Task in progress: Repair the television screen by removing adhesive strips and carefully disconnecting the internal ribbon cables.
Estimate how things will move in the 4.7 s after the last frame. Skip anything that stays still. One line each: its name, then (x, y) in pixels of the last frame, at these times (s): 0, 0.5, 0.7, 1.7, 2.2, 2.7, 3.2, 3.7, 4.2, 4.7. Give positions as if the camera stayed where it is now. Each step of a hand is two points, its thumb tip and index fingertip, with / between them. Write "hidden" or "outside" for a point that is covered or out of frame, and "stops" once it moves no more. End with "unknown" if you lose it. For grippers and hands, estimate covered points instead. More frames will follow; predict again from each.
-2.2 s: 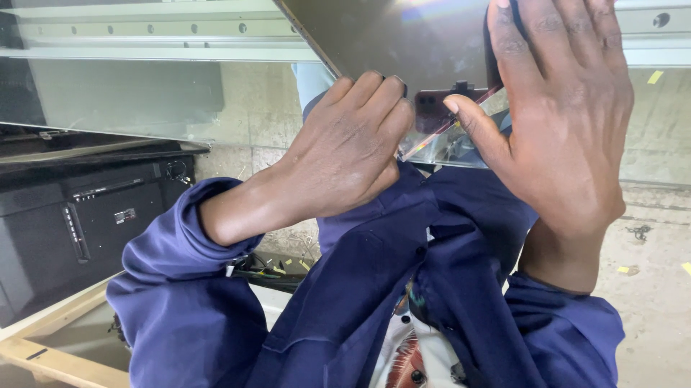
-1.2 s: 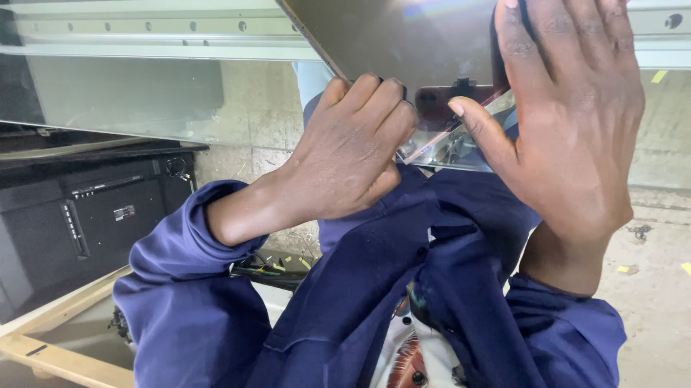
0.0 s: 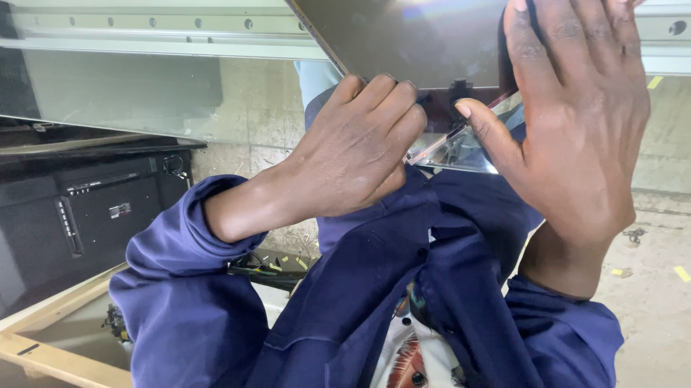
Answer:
left hand: (386, 152)/(396, 133) (414, 155)/(408, 159) (416, 183)/(402, 162) (418, 138)/(393, 162) (405, 145)/(401, 146) (412, 153)/(416, 148) (414, 160)/(418, 163) (434, 165)/(417, 148) (421, 148)/(419, 144) (413, 135)/(418, 139)
right hand: (456, 89)/(514, 6) (460, 92)/(519, 8) (463, 93)/(522, 9) (464, 97)/(522, 13) (463, 98)/(518, 12) (465, 96)/(522, 11) (466, 94)/(524, 12) (467, 99)/(525, 13) (467, 100)/(526, 14) (476, 95)/(526, 21)

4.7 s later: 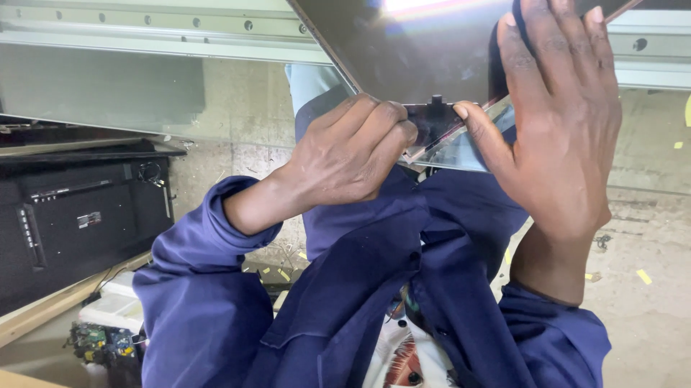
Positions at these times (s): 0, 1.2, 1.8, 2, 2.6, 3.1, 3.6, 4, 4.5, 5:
left hand: (400, 127)/(403, 133) (407, 152)/(413, 134) (388, 124)/(399, 135) (397, 126)/(399, 142) (424, 131)/(398, 152) (419, 126)/(406, 146) (413, 123)/(403, 146) stops
right hand: (456, 92)/(500, 26) (427, 143)/(429, 151) (434, 140)/(435, 118) (429, 141)/(468, 53) (423, 142)/(461, 53) (421, 142)/(469, 54) stops

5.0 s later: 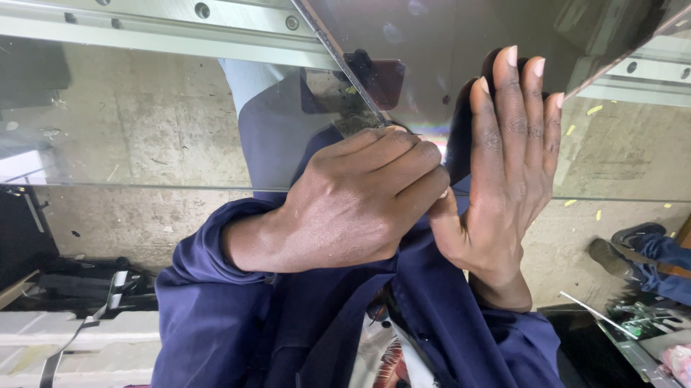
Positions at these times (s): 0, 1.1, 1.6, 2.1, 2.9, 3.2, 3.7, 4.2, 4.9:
small thin metal blade: hidden hidden (448, 187) (443, 192) hidden hidden (434, 183) (435, 175) (467, 164)
left hand: (436, 169)/(417, 186) (428, 168)/(415, 188) (430, 166)/(437, 169) (450, 194)/(446, 172) (429, 175)/(454, 166) (419, 172)/(444, 163) (422, 165)/(433, 172) (408, 143)/(433, 162) (409, 159)/(424, 152)
right hand: (441, 187)/(481, 79) (445, 186)/(477, 79) (440, 173)/(441, 179) (460, 186)/(444, 177) (428, 174)/(439, 176) (451, 183)/(441, 177) (452, 181)/(450, 166) (431, 157)/(435, 158) (477, 165)/(458, 163)

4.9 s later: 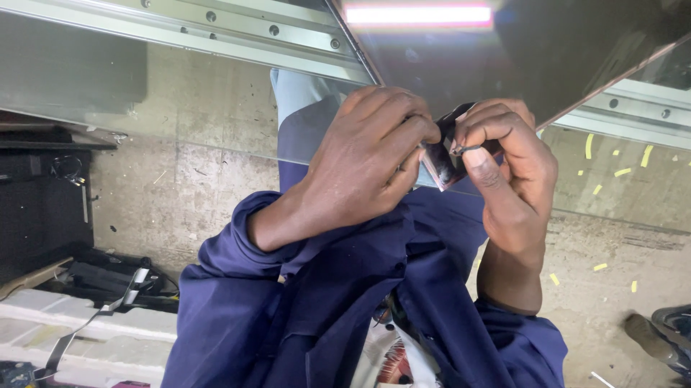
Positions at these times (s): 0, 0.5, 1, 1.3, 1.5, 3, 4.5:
small thin metal blade: (465, 150) (454, 155) (443, 160) (436, 164) (432, 165) hidden hidden
left hand: (418, 145)/(431, 140) (437, 157)/(451, 143) (397, 183)/(399, 185) (421, 226)/(411, 219) (415, 213)/(419, 207) (410, 132)/(442, 70) (400, 102)/(435, 68)
right hand: (472, 147)/(460, 152) (442, 154)/(441, 167) (461, 149)/(450, 166) (441, 165)/(449, 177) (434, 187)/(438, 185) (476, 122)/(449, 94) (459, 123)/(445, 94)

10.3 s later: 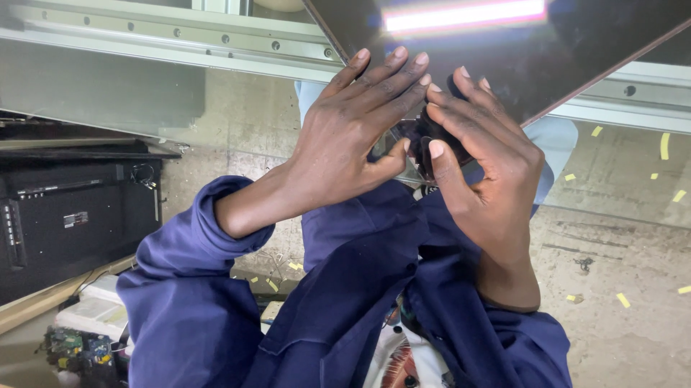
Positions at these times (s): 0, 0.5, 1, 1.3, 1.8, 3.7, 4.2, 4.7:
left hand: (399, 135)/(431, 83) (402, 135)/(431, 84) (391, 130)/(430, 82) (405, 138)/(415, 124) (416, 169)/(401, 148) (416, 136)/(436, 64) (416, 140)/(437, 70) (401, 125)/(432, 70)

